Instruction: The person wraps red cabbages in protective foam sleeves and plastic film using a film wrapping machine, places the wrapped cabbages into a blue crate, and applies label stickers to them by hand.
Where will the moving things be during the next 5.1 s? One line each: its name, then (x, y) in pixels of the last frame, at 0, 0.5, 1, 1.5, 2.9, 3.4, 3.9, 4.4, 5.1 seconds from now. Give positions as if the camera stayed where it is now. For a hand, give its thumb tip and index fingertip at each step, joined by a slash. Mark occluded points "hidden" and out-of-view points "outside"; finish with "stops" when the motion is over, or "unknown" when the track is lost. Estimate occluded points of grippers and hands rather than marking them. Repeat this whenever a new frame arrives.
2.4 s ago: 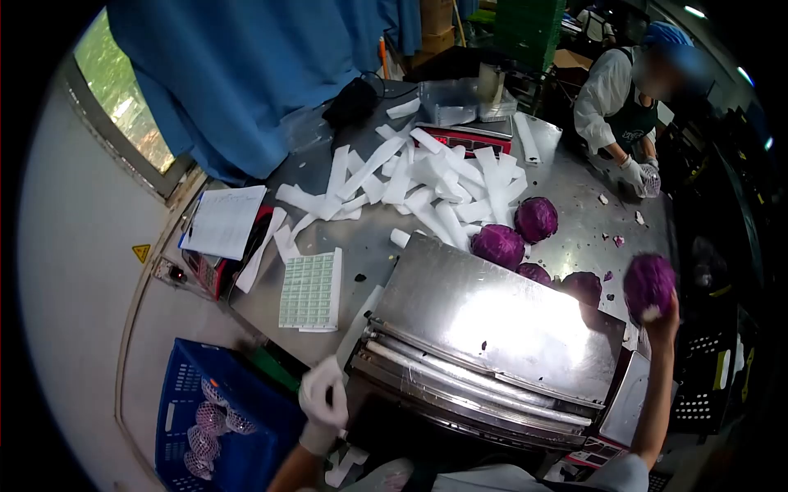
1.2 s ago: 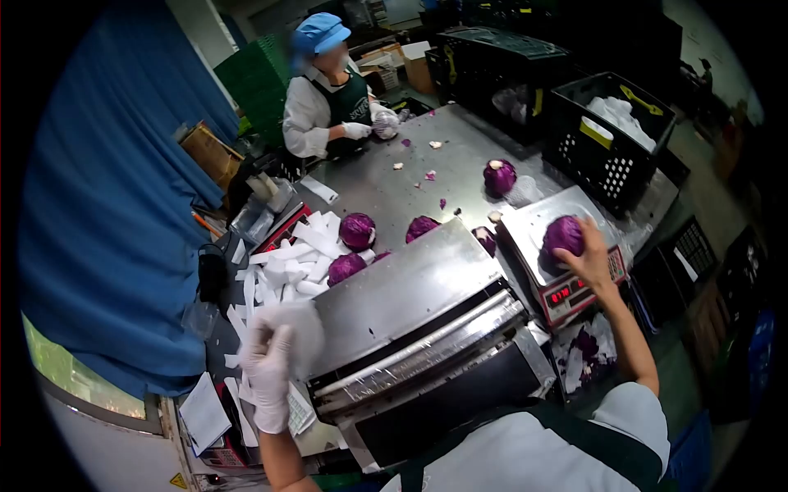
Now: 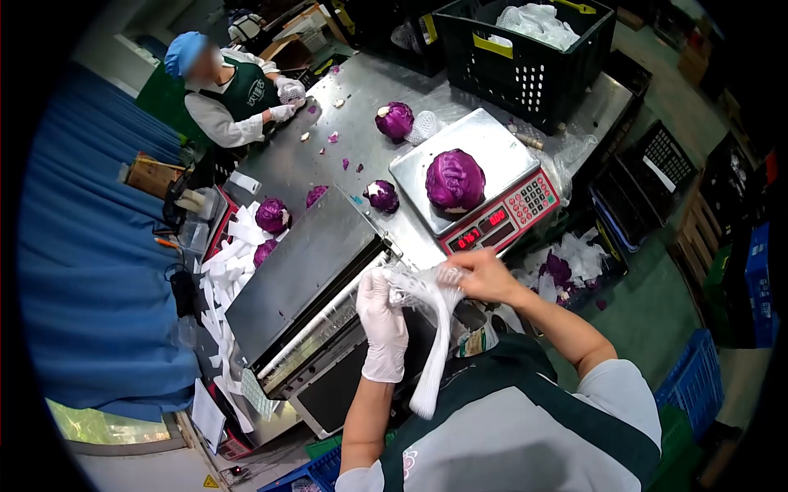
red cabbage: (454, 180) (454, 180) (454, 196) (303, 369) (261, 395) (264, 298) stops
white foam net sleeve: (431, 314) (449, 209) (459, 228) (325, 398) (259, 396) (261, 300) stops
clear plastic film piece: hidden hidden hidden hidden hidden hidden (303, 333) (275, 377) (278, 291)
left hand: (373, 274)/(387, 272) (393, 178)/(387, 177) (411, 197)/(415, 206) (298, 374)/(317, 342) (239, 393)/(248, 365) (244, 296)/(245, 286) (279, 362)/(282, 351) (247, 408)/(252, 408) (287, 316)/(260, 288)
right hand: (443, 281)/(441, 272) (501, 196)/(494, 192) (504, 195)/(494, 187) (338, 386)/(329, 378) (301, 352)/(305, 343) (253, 287)/(265, 266) (338, 301)/(324, 306) (338, 335)/(331, 345) (295, 306)/(272, 254)

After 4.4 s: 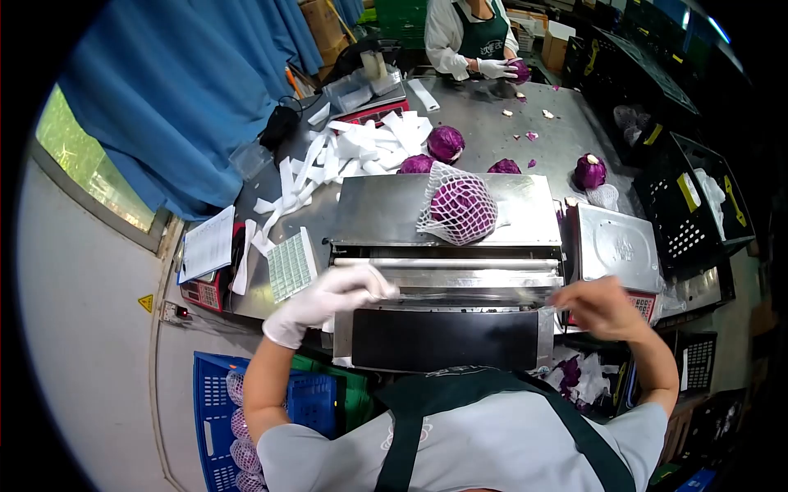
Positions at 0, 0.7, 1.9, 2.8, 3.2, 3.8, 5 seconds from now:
red cabbage: (462, 208) (461, 203) (447, 352) (447, 424) (467, 425) (455, 362) (271, 437)
white foam net sleeve: (458, 207) (459, 203) (443, 355) (448, 425) (468, 425) (454, 364) (271, 438)
clear plastic film piece: (468, 293) (461, 212) (452, 349) (459, 411) (461, 424) (463, 355) (271, 437)
left hand: (373, 296)/(373, 300) (449, 239)/(437, 193) (384, 345)/(383, 349) (443, 397)/(470, 385) (458, 377)/(475, 375) (394, 397)/(419, 361) (249, 425)/(236, 422)
right hand: (573, 303)/(562, 307) (473, 239)/(483, 180) (522, 322)/(534, 338) (491, 297)/(506, 318) (385, 427)/(387, 419) (484, 318)/(459, 326) (463, 336)/(459, 330)

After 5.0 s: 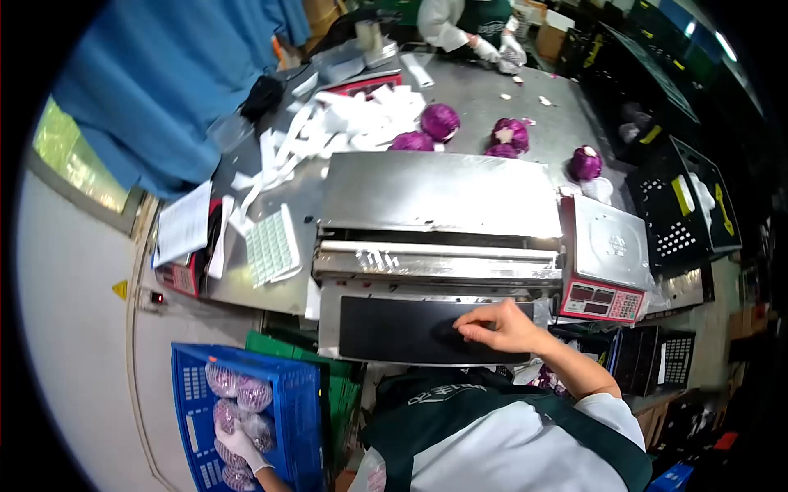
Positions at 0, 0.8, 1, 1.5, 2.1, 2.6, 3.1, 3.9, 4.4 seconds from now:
red cabbage: (510, 134) (510, 134) (510, 132) (539, 138) (636, 240) (629, 237) (619, 229) (625, 236) (625, 236)
white foam net sleeve: hidden hidden hidden hidden hidden hidden (252, 194) (526, 243) (580, 328)
left hand: (233, 419)/(219, 417) (427, 333)/(427, 324) (429, 335)/(427, 325) (431, 332)/(428, 322) (428, 332)/(429, 320) (270, 219)/(263, 208) (256, 200)/(248, 199) (453, 259)/(457, 243) (517, 362)/(540, 352)
right hand: (465, 331)/(460, 324) (535, 131)/(546, 129) (504, 119)/(524, 123) (560, 131)/(541, 132) (655, 230)/(635, 228) (647, 219)/(646, 231) (624, 211)/(630, 210) (610, 292)/(610, 250) (611, 310)/(611, 298)

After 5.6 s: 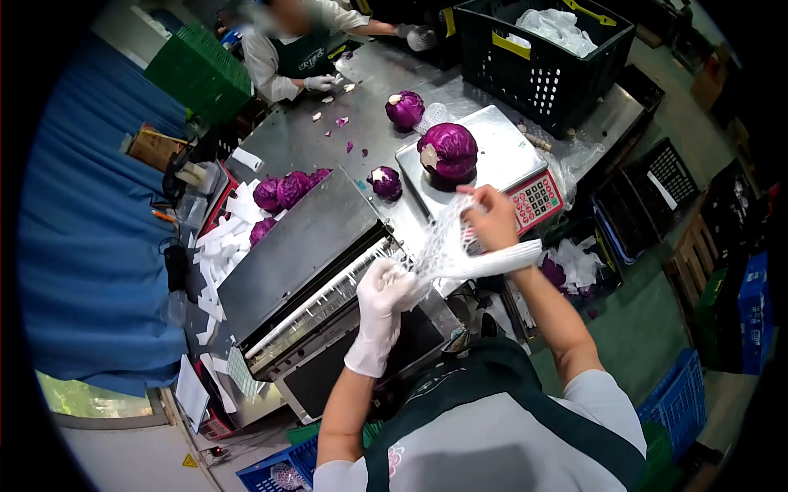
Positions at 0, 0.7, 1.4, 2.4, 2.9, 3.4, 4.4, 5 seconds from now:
red cabbage: (447, 153) (447, 153) (309, 359) (242, 303) (260, 271) (260, 279) (260, 268) (344, 379)
white foam net sleeve: (458, 250) (446, 167) (327, 403) (242, 304) (256, 274) (256, 282) (263, 267) (347, 378)
clear plastic film piece: hidden hidden hidden hidden hidden (298, 315) (265, 277) (332, 362)
left hand: (408, 277)/(399, 272) (412, 150)/(416, 167) (284, 353)/(305, 332) (223, 325)/(224, 307) (238, 309)/(227, 300) (272, 345)/(271, 340) (263, 296)/(253, 273) (311, 369)/(347, 394)
right hand: (461, 209)/(470, 204) (483, 139)/(472, 150) (333, 389)/(321, 389) (221, 283)/(235, 272) (270, 258)/(266, 236) (348, 293)/(340, 293) (286, 284)/(269, 235) (336, 355)/(367, 374)

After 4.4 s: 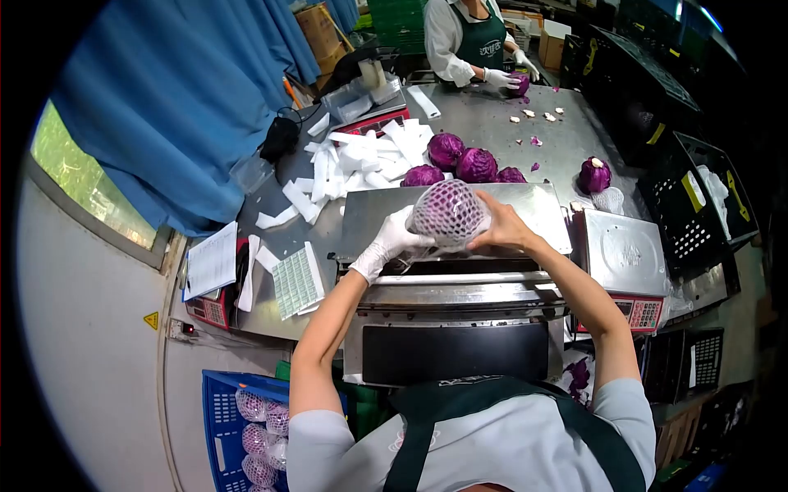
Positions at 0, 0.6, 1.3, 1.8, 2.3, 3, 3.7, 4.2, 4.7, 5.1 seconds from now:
red cabbage: (449, 214) (469, 370) (475, 368) (492, 397) (497, 443) (367, 418) (292, 480) hidden hidden hidden
white foam net sleeve: (448, 214) (468, 370) (470, 369) (491, 398) (497, 443) (368, 416) (292, 480) hidden hidden hidden
clear plastic film piece: (446, 225) (466, 346) (467, 365) (493, 391) (494, 437) (377, 408) (293, 480) hidden hidden hidden
left hand: (432, 241)/(428, 211) (439, 342)/(453, 384) (401, 343)/(393, 349) (492, 345)/(510, 351) (486, 398)/(480, 396) (320, 422)/(338, 405) (267, 468)/(279, 465) (305, 355)/(294, 342) (472, 348)/(473, 330) (483, 334)/(472, 323)
right hand: (470, 248)/(476, 192) (488, 345)/(484, 376) (529, 342)/(538, 358) (520, 363)/(529, 371) (444, 461)/(445, 448) (387, 388)/(377, 373) (440, 372)/(438, 370) (553, 314)/(551, 307) (596, 177)/(612, 169) (598, 162)/(605, 169)

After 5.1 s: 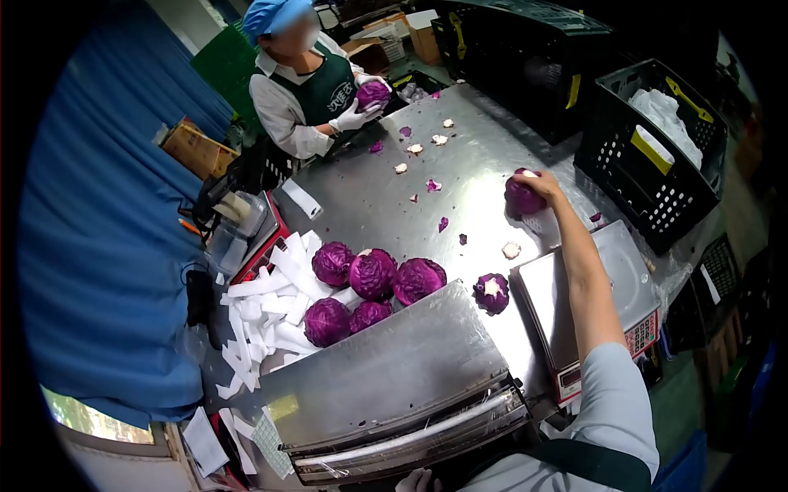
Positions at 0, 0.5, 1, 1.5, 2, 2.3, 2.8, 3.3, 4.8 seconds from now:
red cabbage: (524, 193) (585, 214) (612, 274) (608, 290) stops
white foam net sleeve: hidden hidden (212, 401) (217, 370) (422, 489) outside outside outside (617, 428)
left hand: (438, 478)/(423, 472) (436, 481)/(429, 472) (241, 413)/(234, 407) (230, 366)/(227, 359) outside outside outside (592, 451)/(604, 441) (603, 435)/(601, 406)
right hand: (516, 179)/(528, 175) (597, 203)/(584, 194) (616, 273)/(619, 248) (610, 293)/(622, 260) (506, 471)/(485, 430) (531, 470)/(526, 450) (616, 457)/(617, 443) (635, 465)/(640, 449) (655, 391)/(645, 392)

